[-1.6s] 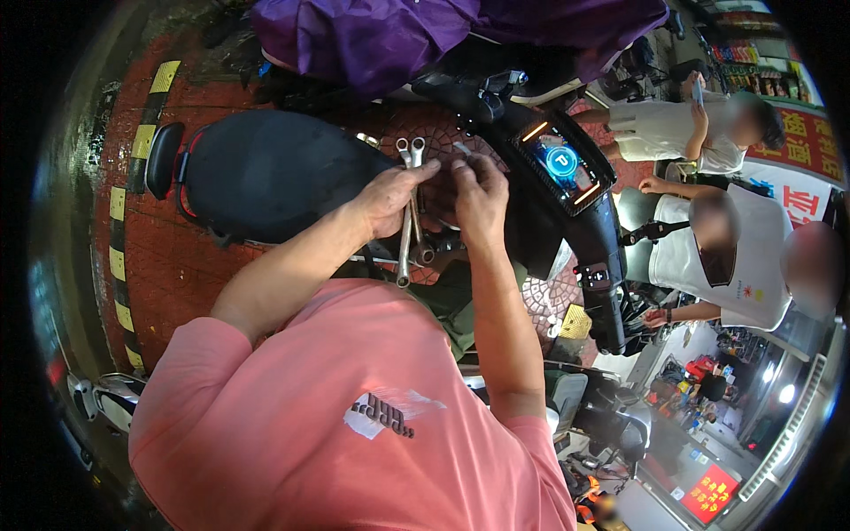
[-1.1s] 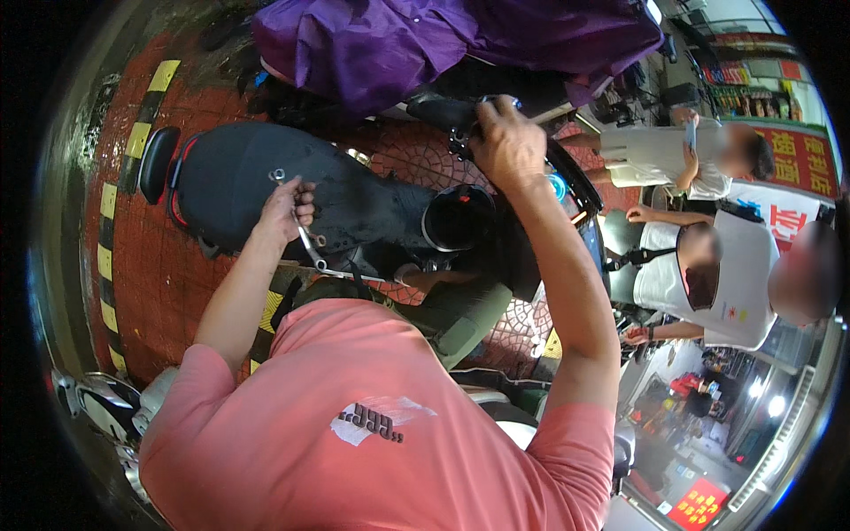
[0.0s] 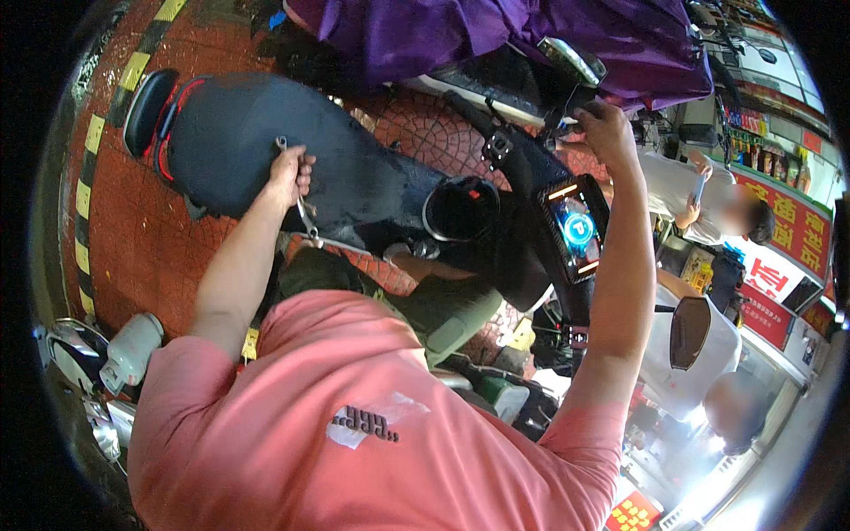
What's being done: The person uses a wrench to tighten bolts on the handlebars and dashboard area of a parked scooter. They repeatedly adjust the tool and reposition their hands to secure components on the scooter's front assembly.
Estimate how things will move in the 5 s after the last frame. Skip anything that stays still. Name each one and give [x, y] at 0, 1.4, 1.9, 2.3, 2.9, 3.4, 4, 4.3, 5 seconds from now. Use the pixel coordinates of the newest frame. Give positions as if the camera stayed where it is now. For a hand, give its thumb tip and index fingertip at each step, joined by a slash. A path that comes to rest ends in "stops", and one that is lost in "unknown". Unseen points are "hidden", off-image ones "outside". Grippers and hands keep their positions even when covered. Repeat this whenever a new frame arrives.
right hand: [579, 110]/[579, 110] [556, 106]/[563, 114] [557, 104]/[558, 126] [558, 107]/[561, 123] [542, 109]/[555, 113] [553, 102]/[565, 120] [551, 88]/[545, 100] [553, 83]/[561, 90] [546, 87]/[551, 90]

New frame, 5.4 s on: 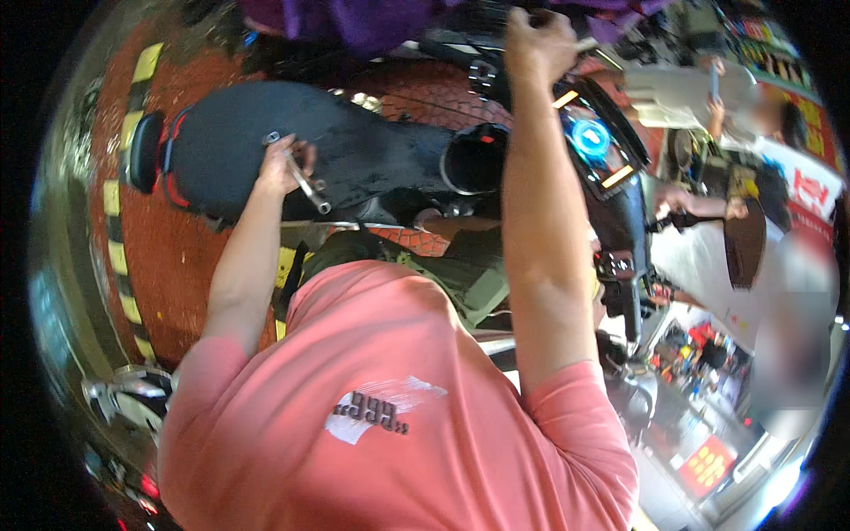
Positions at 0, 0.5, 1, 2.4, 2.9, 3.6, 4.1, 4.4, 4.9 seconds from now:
bunch of silver ring wrenches: [297, 173] [294, 170] [406, 28] [481, 31] [472, 34] [468, 38] [478, 36] stops
small metal hex key: [606, 58] outside hidden hidden hidden hidden hidden hidden hidden
left hand: [293, 134]/[303, 144] [292, 132]/[297, 144] [453, 8]/[453, 23] [522, 25]/[513, 29] [525, 23]/[514, 25] [511, 30]/[508, 29] [522, 25]/[511, 32] [510, 24]/[506, 30] [520, 23]/[507, 31]
right hand: [516, 12]/[543, 22] [535, 1]/[528, 7] [509, 13]/[518, 7] [523, 4]/[517, 11] [517, 6]/[518, 6] [506, 9]/[515, 14] [521, 1]/[519, 8] [511, 7]/[515, 16] [524, 8]/[517, 13]

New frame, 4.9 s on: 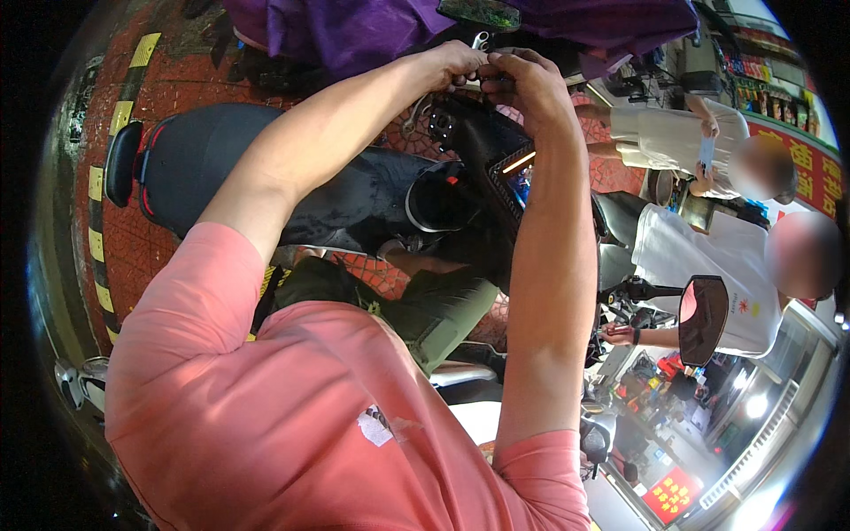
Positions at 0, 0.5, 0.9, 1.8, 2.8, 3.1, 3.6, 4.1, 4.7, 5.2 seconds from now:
black scooter mirror with blue-bolted stem: [479, 15] [477, 13] [470, 13] [492, 3] [475, 5] [478, 5] [475, 2] outside [464, 2] [455, 1]
left hand: [496, 63]/[480, 72] [501, 60]/[478, 71] [492, 61]/[473, 71] [511, 63]/[475, 60] [492, 55]/[475, 67] [498, 53]/[487, 65] [490, 56]/[473, 65] [478, 56]/[467, 64] [484, 50]/[476, 63] [470, 52]/[464, 60]
right hand: [494, 53]/[488, 57] [503, 51]/[490, 57] [497, 51]/[493, 50] [520, 62]/[517, 56] [505, 54]/[506, 55] [517, 46]/[503, 52] [503, 50]/[494, 52] [476, 47]/[486, 59] [508, 42]/[496, 46] [478, 49]/[479, 49]

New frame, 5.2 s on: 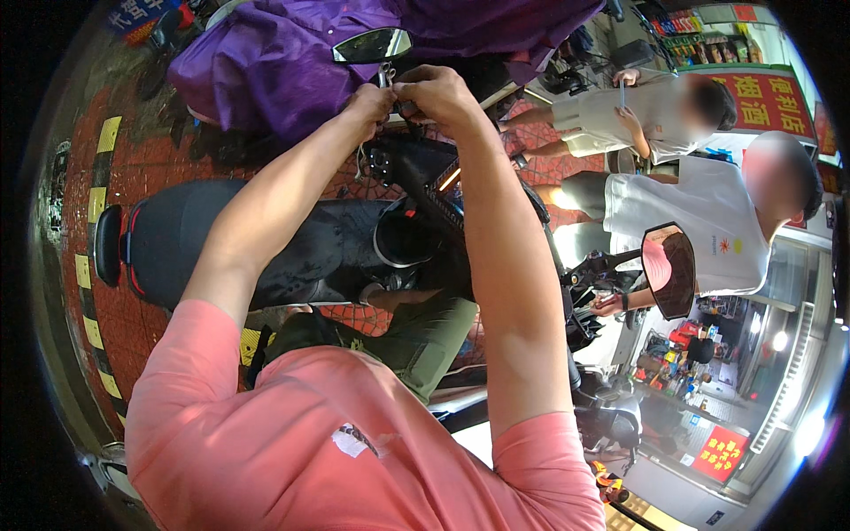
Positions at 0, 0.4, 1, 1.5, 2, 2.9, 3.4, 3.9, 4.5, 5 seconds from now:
bunch of silver ring wrenches: [373, 117] [373, 118] [362, 104] [299, 158] [269, 208] [279, 229] [279, 244] [281, 254] [271, 265] [288, 276]
black scooter mirror with blue-bolted stem: [372, 48] [368, 49] [353, 30] [318, 89] [267, 117] [328, 160] [331, 193] [332, 191] [314, 196] [312, 190]
small metal hex key: hidden hidden hidden hidden [355, 239] [324, 261] [338, 267] [373, 311] [475, 344] [496, 345]
left hand: [398, 91]/[394, 100] [407, 84]/[402, 99] [403, 56]/[398, 74] [334, 141]/[313, 150] [310, 173]/[298, 185] [312, 226]/[290, 220] [309, 249]/[286, 239] [329, 246]/[314, 247] [311, 246]/[295, 242] [314, 234]/[310, 241]
right hand: [399, 88]/[402, 87] [414, 83]/[404, 82] [397, 58]/[404, 63] [328, 162]/[334, 160] [321, 241]/[333, 237] [309, 261]/[309, 265] [326, 264]/[325, 270] [384, 299]/[374, 311] [484, 341]/[475, 334] [507, 343]/[503, 335]

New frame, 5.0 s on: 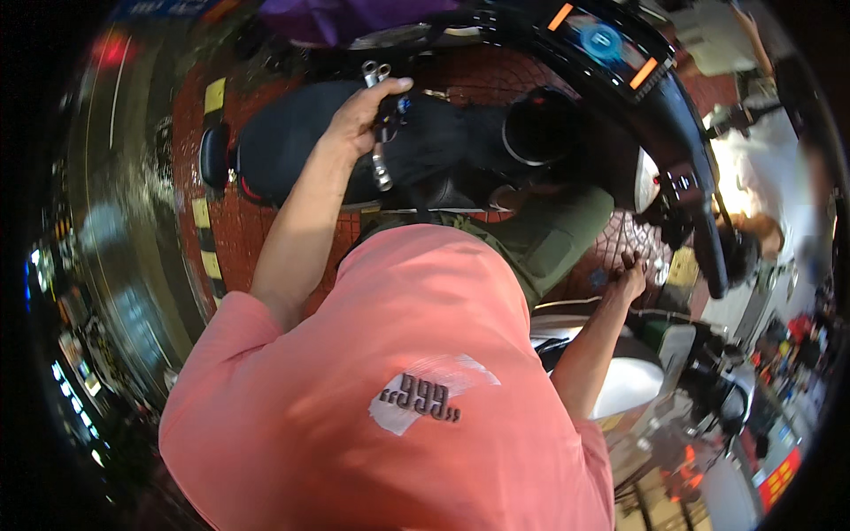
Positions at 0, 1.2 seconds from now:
bunch of silver ring wrenches: [379, 127] [416, 136]
black scooter mirror with blue-bolted stem: [398, 40] [393, 64]
left hand: [405, 81]/[403, 92] [381, 64]/[418, 70]
right hand: [641, 259]/[637, 251] [436, 115]/[441, 107]

